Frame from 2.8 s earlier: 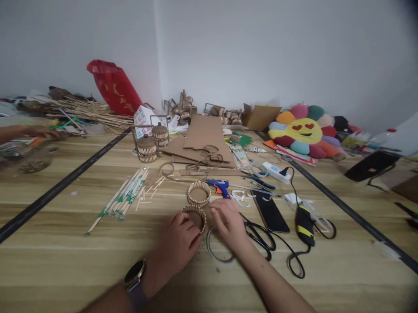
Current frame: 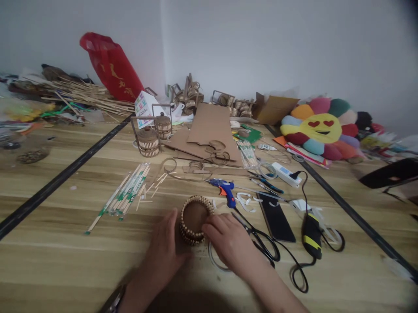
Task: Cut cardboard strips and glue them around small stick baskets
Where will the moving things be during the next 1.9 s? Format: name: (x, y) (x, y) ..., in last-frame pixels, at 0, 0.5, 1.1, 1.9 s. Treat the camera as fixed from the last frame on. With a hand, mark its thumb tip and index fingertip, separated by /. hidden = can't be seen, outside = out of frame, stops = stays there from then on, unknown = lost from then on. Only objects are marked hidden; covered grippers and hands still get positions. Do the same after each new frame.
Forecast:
left hand: (181, 246)/(175, 211) (192, 242)/(175, 205) (192, 241)/(171, 203) (199, 236)/(171, 197)
right hand: (207, 227)/(205, 232) (204, 238)/(197, 234) (273, 241)/(265, 234) (290, 239)/(283, 231)

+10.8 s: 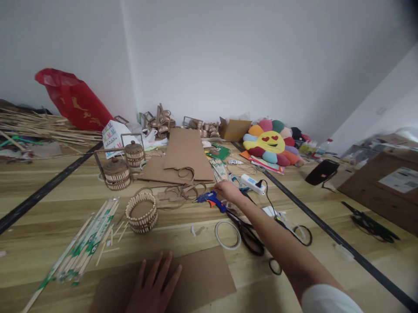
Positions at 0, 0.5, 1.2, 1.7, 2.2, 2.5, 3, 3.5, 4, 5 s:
long straight cardboard strip: (186, 191) (182, 190) (182, 184) (199, 158) (219, 148) (184, 237) (168, 283) (175, 287) stops
left hand: (167, 304)/(179, 268) (166, 288)/(181, 268) (175, 307)/(180, 268) outside/(183, 266) (178, 304)/(185, 260) outside/(194, 309) outside/(117, 284) outside/(125, 295) outside/(118, 304) outside/(112, 309)
right hand: (213, 193)/(213, 189) (207, 193)/(206, 189) (207, 178)/(207, 176) (230, 156)/(222, 160) (261, 144)/(254, 146) (231, 225)/(227, 229) (219, 278)/(211, 259) (233, 276)/(222, 264) (236, 275)/(225, 265) (240, 274)/(228, 267)

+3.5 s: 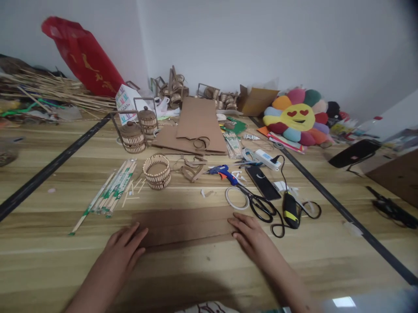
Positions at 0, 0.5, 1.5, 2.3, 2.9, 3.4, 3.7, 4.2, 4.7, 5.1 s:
left hand: (141, 244)/(146, 231) (135, 246)/(142, 235) (131, 246)/(137, 238) (137, 246)/(143, 244) (144, 244)/(155, 246) (146, 244)/(156, 246) (144, 242)/(157, 241) (133, 243)/(149, 234) (135, 242)/(149, 237) (135, 243)/(147, 237)

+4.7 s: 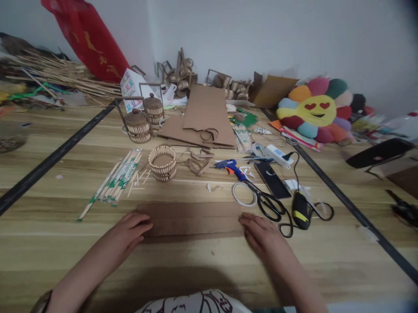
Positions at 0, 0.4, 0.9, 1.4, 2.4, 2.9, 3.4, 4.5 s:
pen with black tip: hidden hidden hidden hidden (263, 160) (267, 163) (305, 227) (245, 221)
left hand: (141, 231)/(154, 227) (141, 232)/(152, 227) (162, 231)/(187, 228) (199, 228)/(212, 229) (198, 234)/(214, 227) (198, 231)/(214, 227) (199, 228)/(215, 229) (196, 225)/(216, 230)
right hand: (248, 229)/(238, 221) (250, 229)/(237, 221) (254, 232)/(237, 221) (254, 233)/(236, 221) (247, 164)/(249, 158) (251, 159)/(248, 155) (318, 221)/(294, 208) (247, 235)/(241, 237)

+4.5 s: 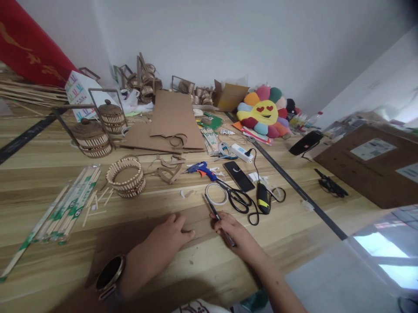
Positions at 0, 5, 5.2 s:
pen with black tip: (219, 220) (263, 241) (248, 241)
left hand: (172, 238)/(194, 236) (183, 235)/(208, 228) (176, 236)/(205, 229)
right hand: (222, 233)/(216, 237) (235, 230)/(234, 234) (225, 225)/(222, 227)

